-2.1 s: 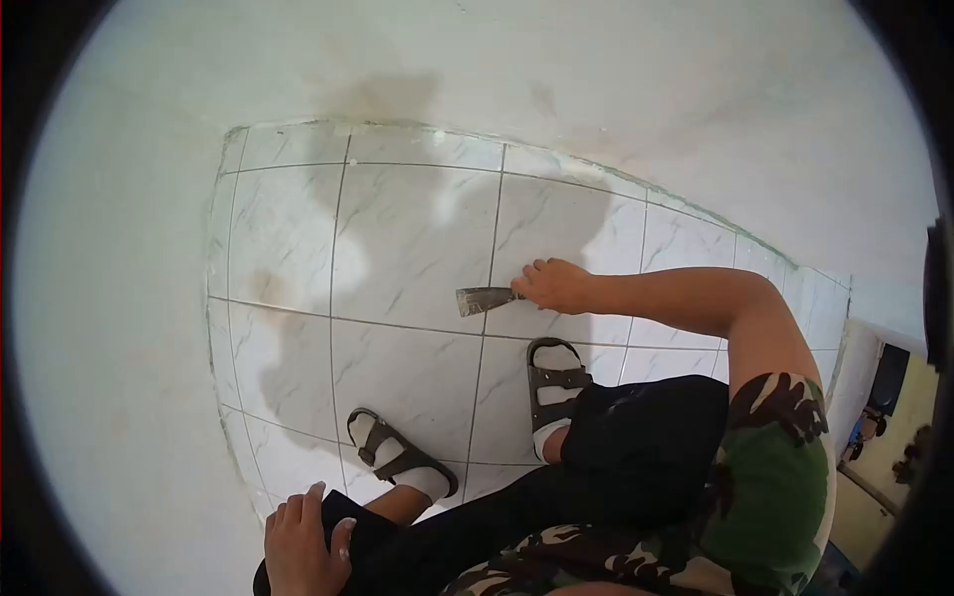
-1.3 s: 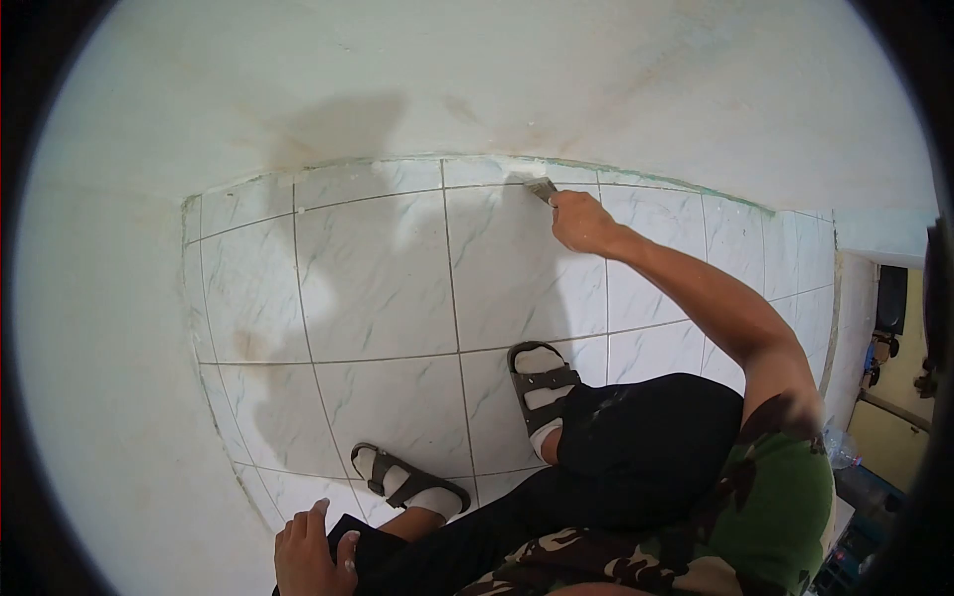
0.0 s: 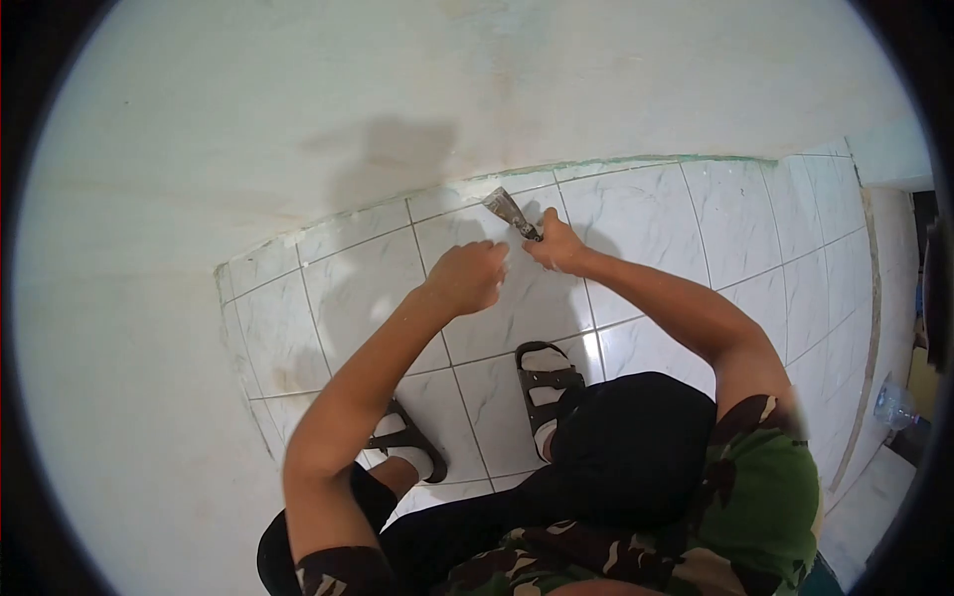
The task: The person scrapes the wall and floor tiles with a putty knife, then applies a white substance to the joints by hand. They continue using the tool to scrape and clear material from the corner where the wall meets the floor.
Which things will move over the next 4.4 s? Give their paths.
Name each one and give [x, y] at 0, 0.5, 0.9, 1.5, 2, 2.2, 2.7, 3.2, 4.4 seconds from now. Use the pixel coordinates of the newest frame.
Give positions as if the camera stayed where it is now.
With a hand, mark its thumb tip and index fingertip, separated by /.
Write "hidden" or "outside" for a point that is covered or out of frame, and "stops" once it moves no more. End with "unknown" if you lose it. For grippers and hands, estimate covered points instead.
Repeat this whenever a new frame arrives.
metal putty knife with dark handle: [517, 219] [513, 238] [505, 243] [495, 221] [496, 208] [500, 216] [493, 218] stops
left hand: [498, 279]/[495, 271] [512, 265]/[512, 255] [506, 225]/[510, 225] [514, 224]/[507, 233] [511, 215]/[518, 213] [514, 219]/[522, 219] [503, 219]/[508, 224] [501, 200]/[508, 195] [367, 338]/[364, 333]
right hand: [531, 238]/[541, 230] [518, 245]/[525, 261] [512, 242]/[514, 263] [506, 233]/[501, 251] [505, 225]/[502, 236] [507, 227]/[503, 241] [503, 227]/[500, 239] [507, 224]/[506, 235] [492, 224]/[490, 207]

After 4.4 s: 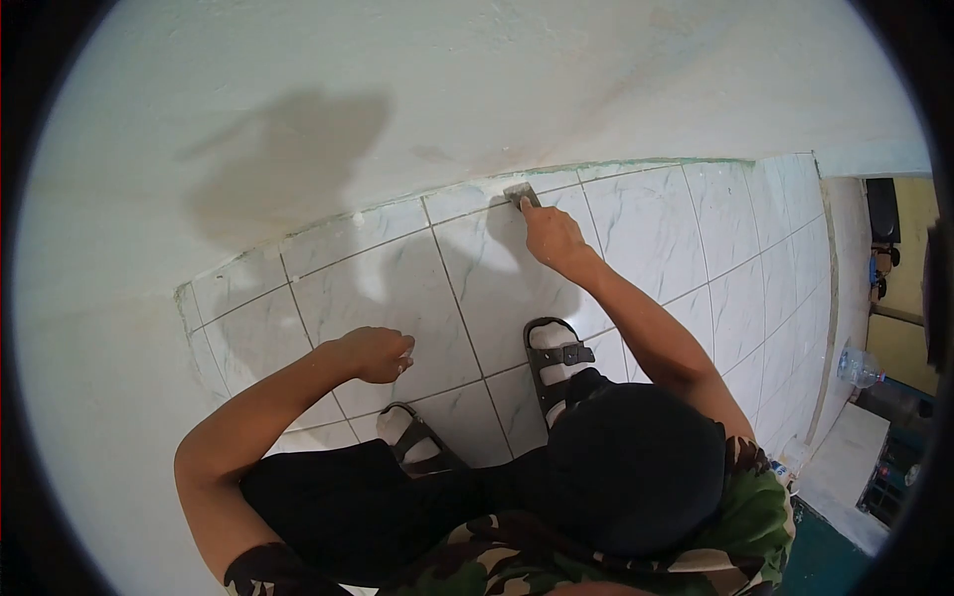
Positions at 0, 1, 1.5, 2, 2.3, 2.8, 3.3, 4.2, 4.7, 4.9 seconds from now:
metal putty knife with dark handle: [534, 216] [543, 219] [541, 215] [541, 211] [541, 202] [543, 203] [536, 210] [524, 228] [519, 225] [513, 214]
right hand: [537, 228]/[529, 209] [542, 214]/[541, 210] [539, 209]/[542, 212] [536, 209]/[541, 214] [537, 202]/[540, 205] [538, 201]/[541, 205] [531, 209]/[534, 211] [518, 227]/[522, 221] [514, 226]/[517, 209] [509, 220]/[513, 210]

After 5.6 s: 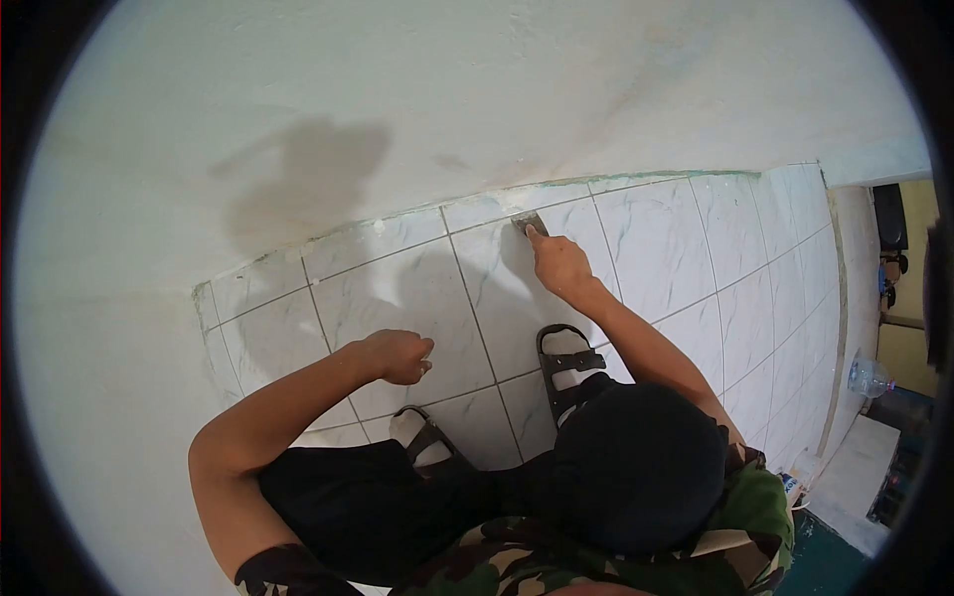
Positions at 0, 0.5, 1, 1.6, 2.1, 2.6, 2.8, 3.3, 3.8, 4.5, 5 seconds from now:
metal putty knife with dark handle: [543, 240] [531, 228] [532, 239] [526, 228] [520, 217] [516, 224] [510, 217] [502, 225] [524, 239] [528, 229] [523, 224]
right hand: [545, 252]/[533, 226] [525, 228]/[530, 235] [528, 241]/[524, 232] [525, 235]/[522, 218] [514, 219]/[519, 216] [510, 234]/[511, 213] [504, 225]/[508, 214] [501, 233]/[497, 215] [518, 243]/[519, 225] [522, 232]/[525, 219] [518, 228]/[521, 216]

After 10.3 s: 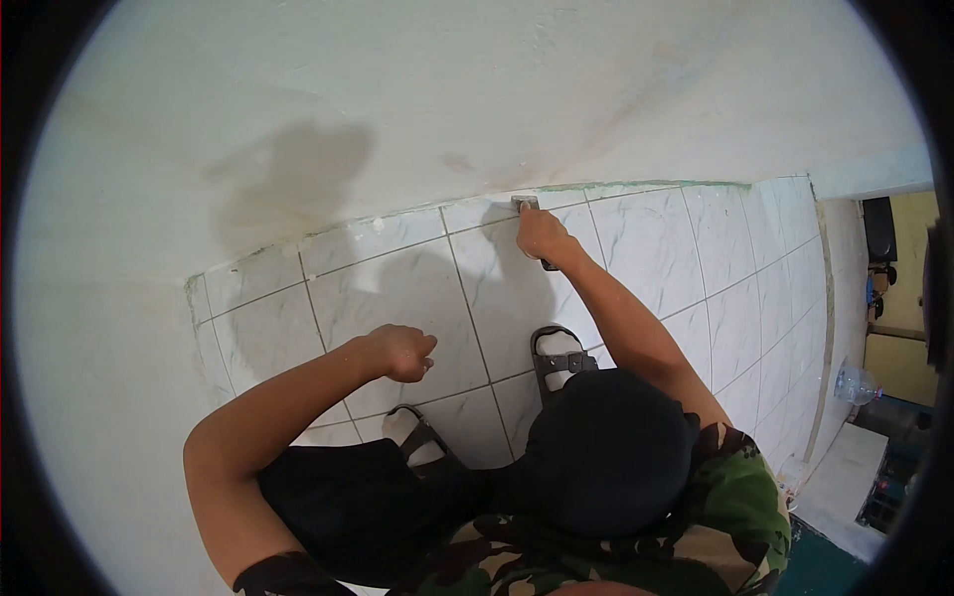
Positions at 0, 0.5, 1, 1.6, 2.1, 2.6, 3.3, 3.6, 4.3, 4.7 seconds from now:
metal putty knife with dark handle: [534, 225] [538, 227] [538, 231] [537, 221] [532, 222] [532, 229] [524, 244] [525, 242] [536, 228] [493, 230]
right hand: [527, 224]/[530, 221] [529, 227]/[531, 222] [527, 229]/[531, 226] [531, 220]/[535, 214] [524, 218]/[527, 216] [525, 228]/[529, 219] [515, 241]/[520, 226] [517, 240]/[524, 222] [529, 225]/[531, 215] [483, 233]/[486, 225]

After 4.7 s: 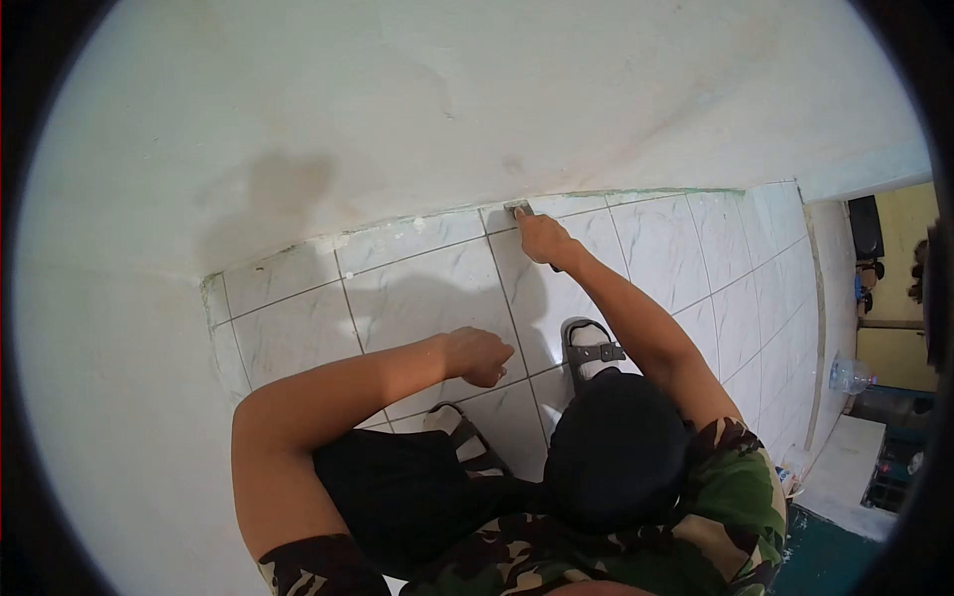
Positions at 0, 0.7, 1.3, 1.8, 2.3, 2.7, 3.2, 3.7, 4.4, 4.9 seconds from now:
metal putty knife with dark handle: [534, 229] [518, 235] [509, 241] [499, 241] [493, 238] [509, 264] [490, 258] [447, 244] [459, 261] [444, 256]
left hand: [502, 373]/[494, 362] [453, 367]/[448, 357] [472, 367]/[466, 358] [467, 369]/[462, 358] [464, 369]/[457, 358] [456, 370]/[448, 360] [455, 370]/[448, 359] [442, 375]/[434, 366] [442, 272]/[433, 292] [423, 234]/[433, 250]
right hand: [525, 232]/[525, 226] [509, 236]/[509, 229] [498, 237]/[502, 231] [491, 244]/[492, 234] [483, 237]/[486, 228] [507, 272]/[499, 242] [493, 276]/[485, 246] [446, 249]/[439, 240] [460, 273]/[461, 283] [439, 251]/[448, 266]

